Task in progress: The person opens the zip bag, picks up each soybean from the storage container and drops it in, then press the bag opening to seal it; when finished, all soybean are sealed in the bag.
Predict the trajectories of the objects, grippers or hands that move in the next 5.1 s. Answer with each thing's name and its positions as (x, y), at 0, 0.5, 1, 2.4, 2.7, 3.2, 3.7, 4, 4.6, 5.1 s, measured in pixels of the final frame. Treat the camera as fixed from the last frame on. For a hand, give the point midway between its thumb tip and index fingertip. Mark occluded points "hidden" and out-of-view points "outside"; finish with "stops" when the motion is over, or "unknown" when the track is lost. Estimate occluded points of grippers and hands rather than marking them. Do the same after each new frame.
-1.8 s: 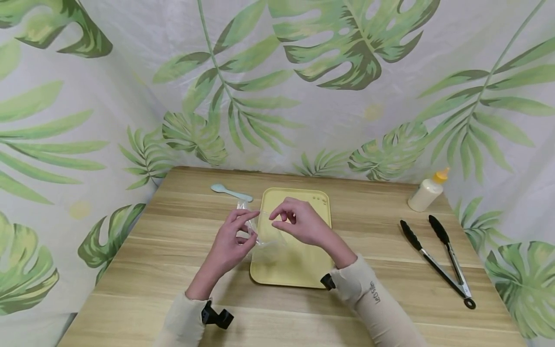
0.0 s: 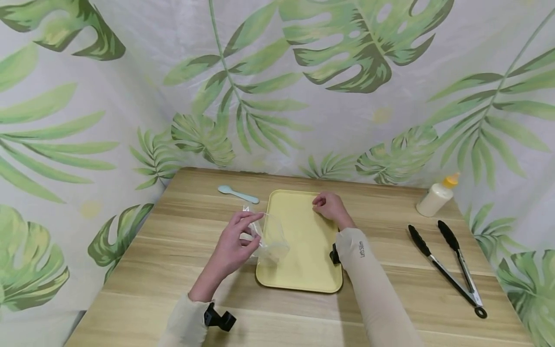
soybean: hidden (314, 206) (313, 204) (284, 227) (280, 230) (275, 229) hidden hidden hidden hidden
right hand: (303, 206) (303, 206) (303, 204) (276, 227) (272, 230) (266, 228) (279, 215) (313, 198) (322, 207) (320, 208)

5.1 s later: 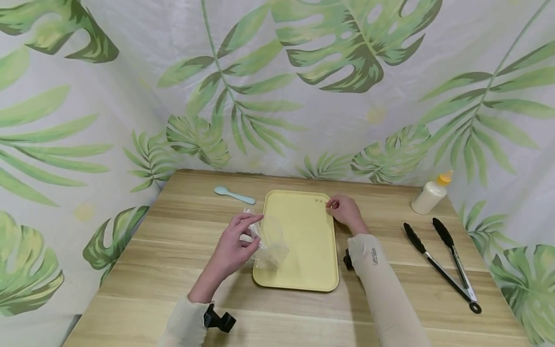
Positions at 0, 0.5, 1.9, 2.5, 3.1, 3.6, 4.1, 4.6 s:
soybean: (327, 206) (326, 208) (287, 217) (273, 230) hidden hidden hidden hidden
right hand: (316, 207) (316, 208) (279, 218) (265, 229) (271, 221) (299, 197) (317, 200) (317, 206)

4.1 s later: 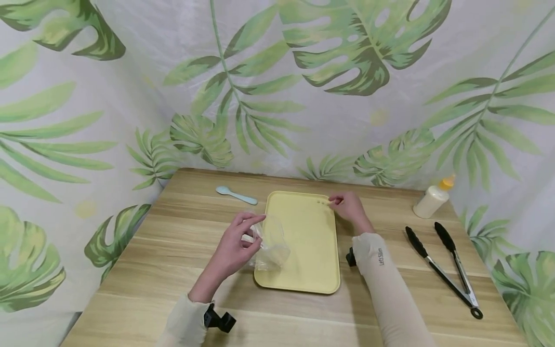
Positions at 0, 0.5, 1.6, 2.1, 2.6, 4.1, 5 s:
soybean: (330, 205) (330, 205) (325, 206) (321, 207) (311, 211) (280, 230) hidden
right hand: (319, 202) (319, 208) (314, 207) (309, 207) (301, 212) (270, 230) (320, 196)

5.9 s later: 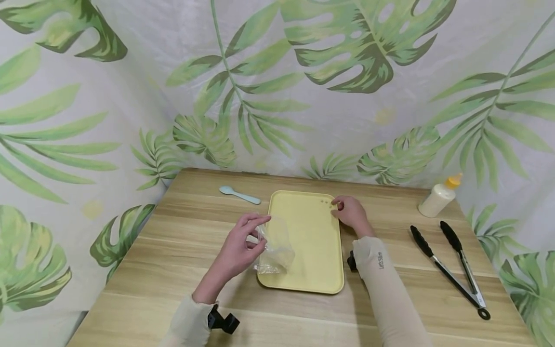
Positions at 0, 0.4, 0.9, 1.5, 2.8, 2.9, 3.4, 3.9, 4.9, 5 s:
soybean: (330, 204) (330, 208) (330, 210) (329, 211) (327, 204) (324, 207) (306, 221) (289, 231) hidden hidden
right hand: (321, 207) (320, 210) (320, 211) (320, 211) (316, 206) (315, 208) (297, 221) (280, 231) (287, 217) (294, 208)

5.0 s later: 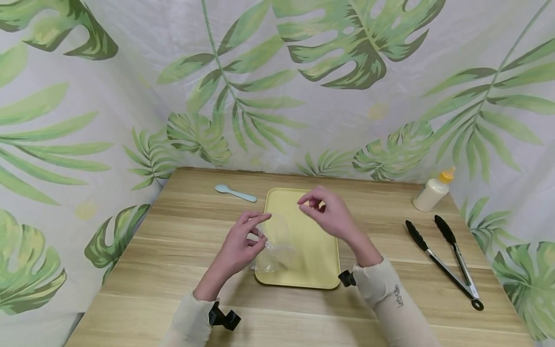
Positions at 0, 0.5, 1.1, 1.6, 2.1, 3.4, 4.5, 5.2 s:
right hand: (290, 205) (315, 189) (314, 197) (312, 200) (310, 200) stops

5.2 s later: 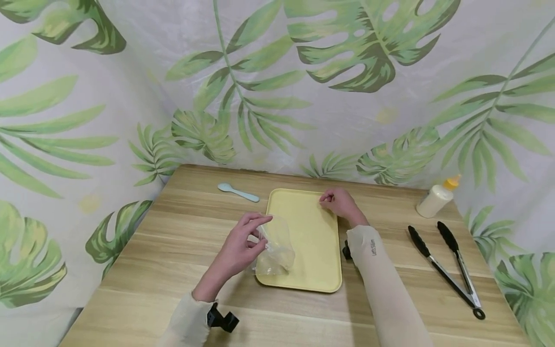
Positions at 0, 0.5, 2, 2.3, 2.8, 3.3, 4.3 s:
soybean: (320, 202) (315, 201) (299, 220) (294, 225) (287, 231) (281, 235) hidden
right hand: (310, 203) (305, 202) (289, 220) (286, 224) (278, 231) (273, 234) (273, 232)

